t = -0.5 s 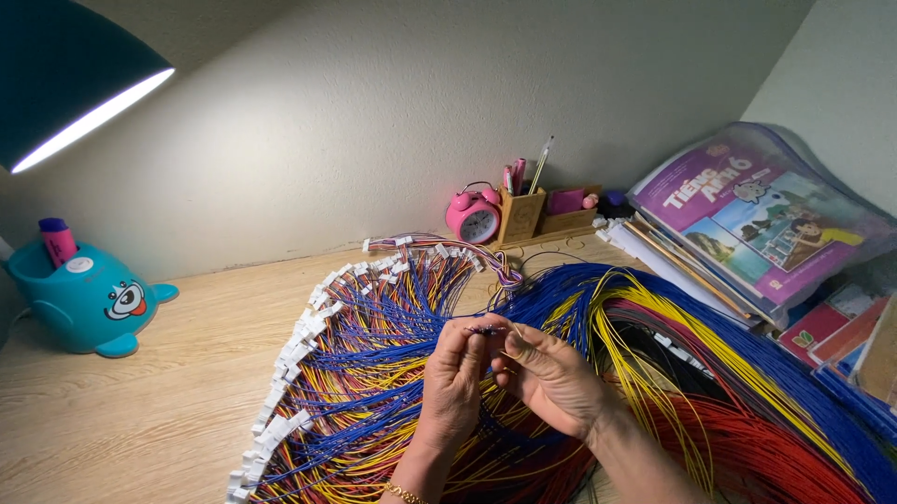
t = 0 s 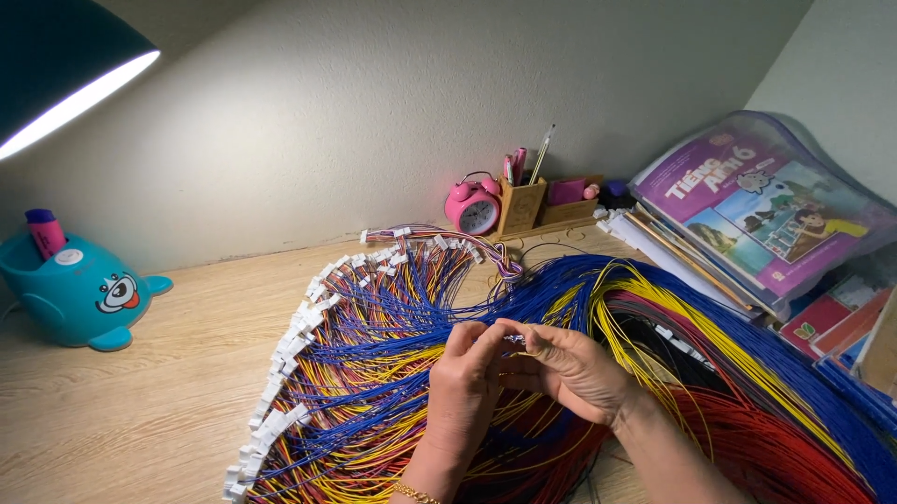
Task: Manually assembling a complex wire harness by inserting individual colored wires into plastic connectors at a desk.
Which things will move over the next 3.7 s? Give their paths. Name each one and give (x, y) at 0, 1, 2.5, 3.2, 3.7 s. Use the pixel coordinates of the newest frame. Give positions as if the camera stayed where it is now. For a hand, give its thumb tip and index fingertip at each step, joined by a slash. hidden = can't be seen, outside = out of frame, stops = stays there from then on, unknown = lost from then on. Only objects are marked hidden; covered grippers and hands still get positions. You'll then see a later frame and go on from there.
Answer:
small bunch of blue wires: (514, 337) (527, 338) (597, 344) outside outside
left hand: (494, 351)/(511, 326) (505, 359)/(510, 330) (566, 365)/(568, 359) outside/(597, 488) outside
right hand: (528, 338)/(491, 324) (509, 348)/(490, 346) (564, 351)/(573, 370) outside outside

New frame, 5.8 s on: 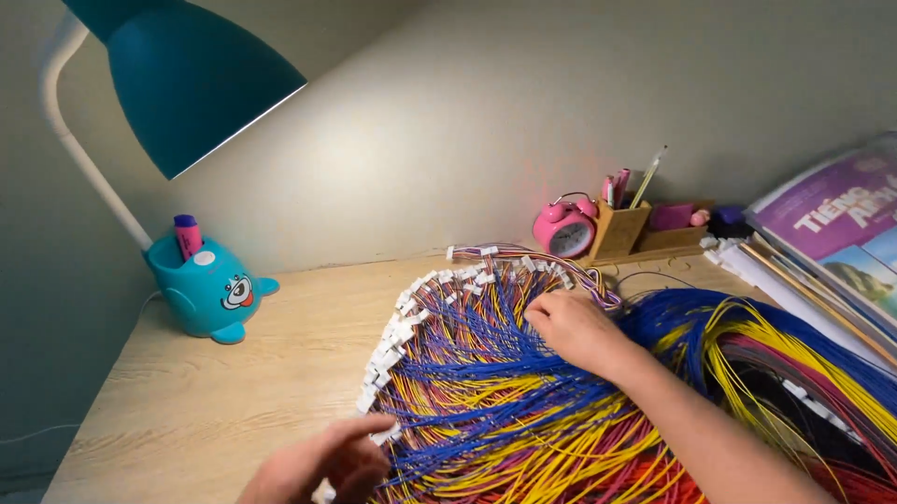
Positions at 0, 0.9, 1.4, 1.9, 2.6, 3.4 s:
multicolored wire harness with white connector: (472, 252) (466, 227) (449, 281) (441, 304) stops
left hand: (382, 444)/(393, 402) (390, 300)/(392, 284) (410, 283)/(413, 272) (431, 308)/(435, 293) stops
right hand: (531, 311)/(534, 324) (467, 233)/(466, 227) (455, 277)/(445, 272) (444, 306)/(438, 304) (450, 298)/(449, 312) (455, 302)/(454, 306)

